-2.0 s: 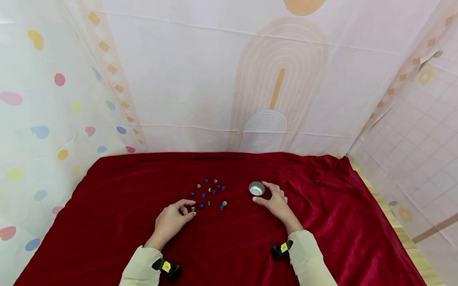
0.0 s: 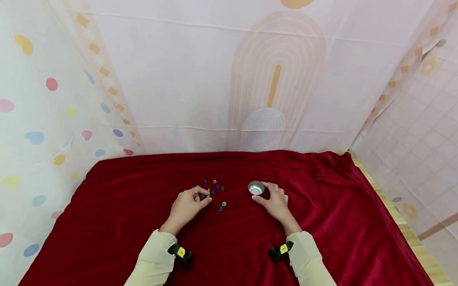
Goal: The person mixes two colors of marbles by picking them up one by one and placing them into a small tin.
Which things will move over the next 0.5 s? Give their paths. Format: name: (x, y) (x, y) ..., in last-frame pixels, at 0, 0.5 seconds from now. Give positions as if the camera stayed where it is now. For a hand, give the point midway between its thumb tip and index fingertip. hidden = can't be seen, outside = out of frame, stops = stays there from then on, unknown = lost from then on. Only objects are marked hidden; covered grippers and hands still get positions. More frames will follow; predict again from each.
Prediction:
green glass marble: (209, 196) (220, 186)
left hand: (201, 196) (212, 187)

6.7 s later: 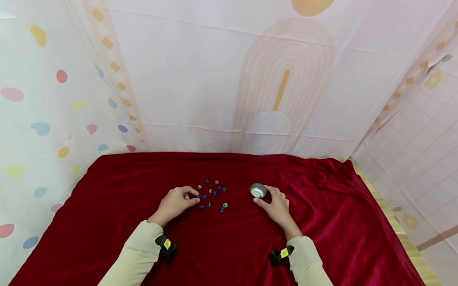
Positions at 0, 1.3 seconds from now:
blue glass marble: (198, 196) (236, 191)
left hand: (190, 197) (226, 192)

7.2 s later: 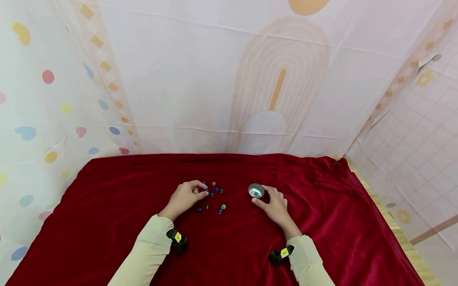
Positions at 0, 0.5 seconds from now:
blue glass marble: (206, 190) (218, 188)
left hand: (198, 190) (210, 188)

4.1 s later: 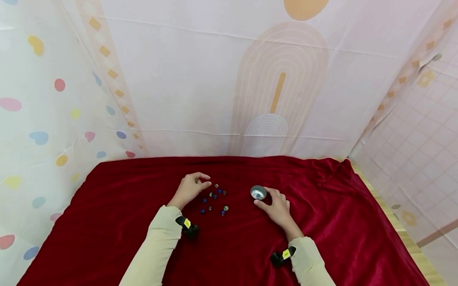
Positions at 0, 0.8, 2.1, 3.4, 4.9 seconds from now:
green glass marble: hidden hidden (200, 190) (200, 188) (235, 186)
left hand: (201, 180) (191, 185) (191, 191) (192, 189) (226, 186)

